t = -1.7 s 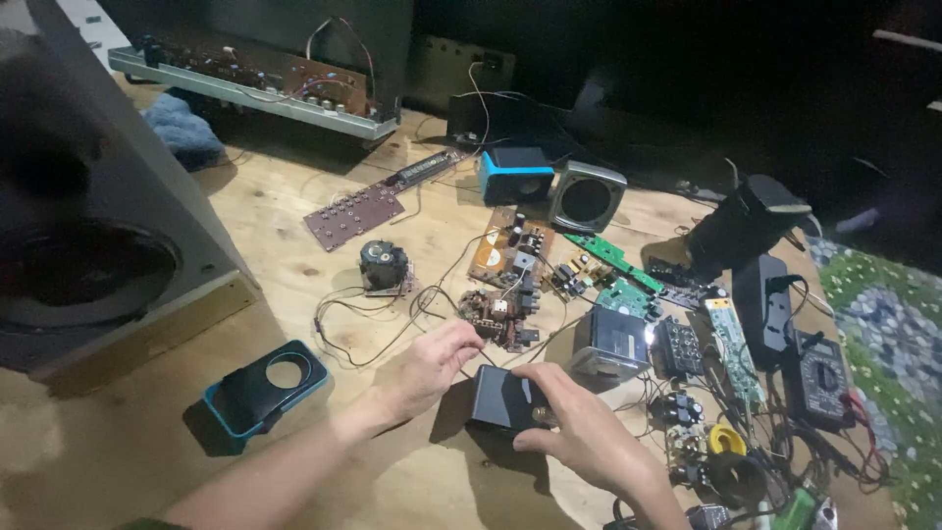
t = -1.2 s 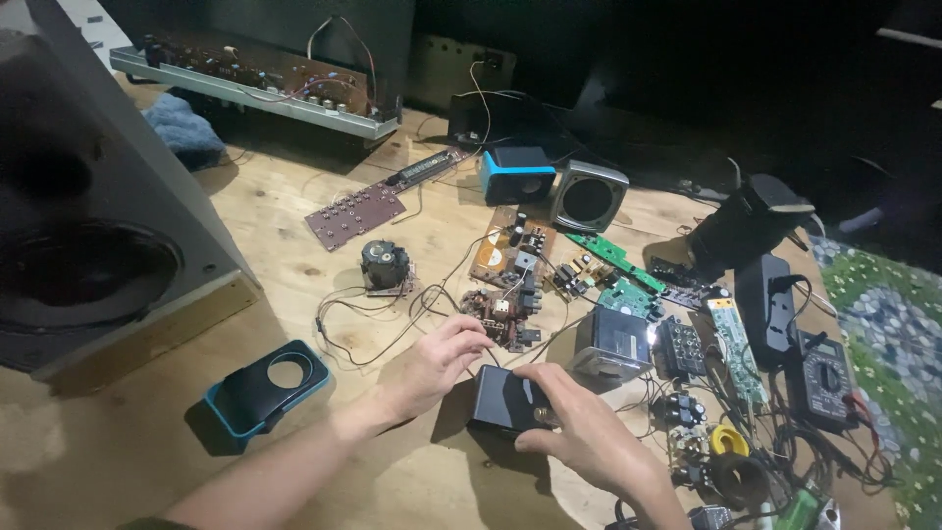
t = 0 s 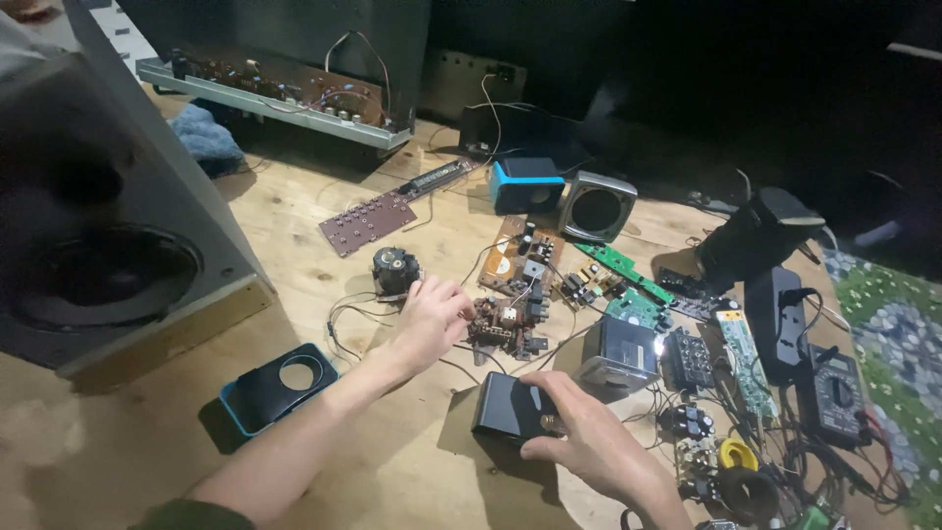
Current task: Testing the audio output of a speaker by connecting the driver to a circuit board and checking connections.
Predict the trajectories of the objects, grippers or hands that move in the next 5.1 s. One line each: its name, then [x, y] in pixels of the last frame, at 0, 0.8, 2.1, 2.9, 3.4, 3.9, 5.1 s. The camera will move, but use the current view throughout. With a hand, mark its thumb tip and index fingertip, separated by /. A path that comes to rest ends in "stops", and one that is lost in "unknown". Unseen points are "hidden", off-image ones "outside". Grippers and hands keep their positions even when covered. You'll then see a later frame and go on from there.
clear-handled screwdriver: [549, 421] [548, 422] hidden hidden [518, 497] [486, 488] [486, 488]
left hand: [466, 318]/[468, 315] [474, 327]/[478, 325] [486, 318]/[486, 314] [488, 319]/[487, 314] [473, 324]/[482, 314] [474, 323]/[483, 318] [482, 326]/[484, 323]

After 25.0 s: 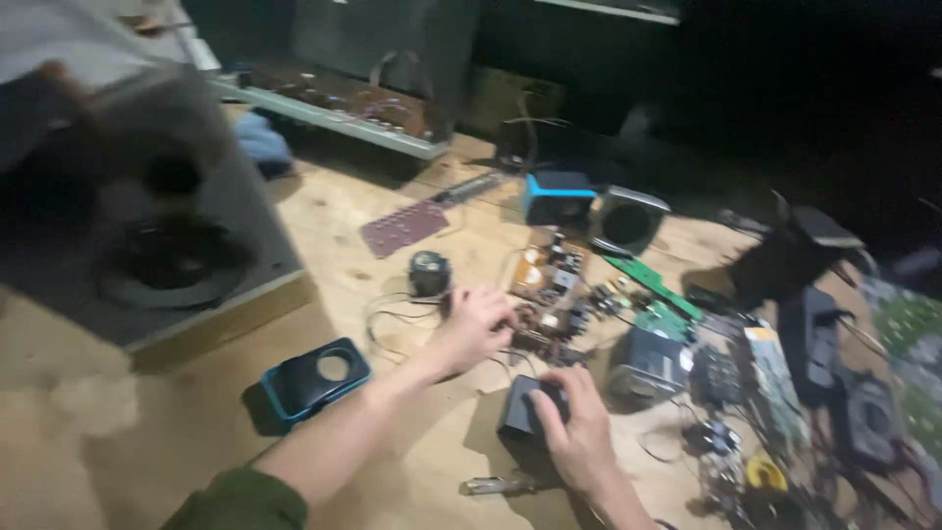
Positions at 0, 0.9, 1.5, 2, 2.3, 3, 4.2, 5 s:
left hand: [508, 332]/[511, 326] [526, 332]/[530, 323] [512, 320]/[514, 317] [512, 330]/[514, 327] [509, 330]/[513, 325] [507, 324]/[514, 319] [514, 331]/[516, 327] [513, 333]/[516, 328]

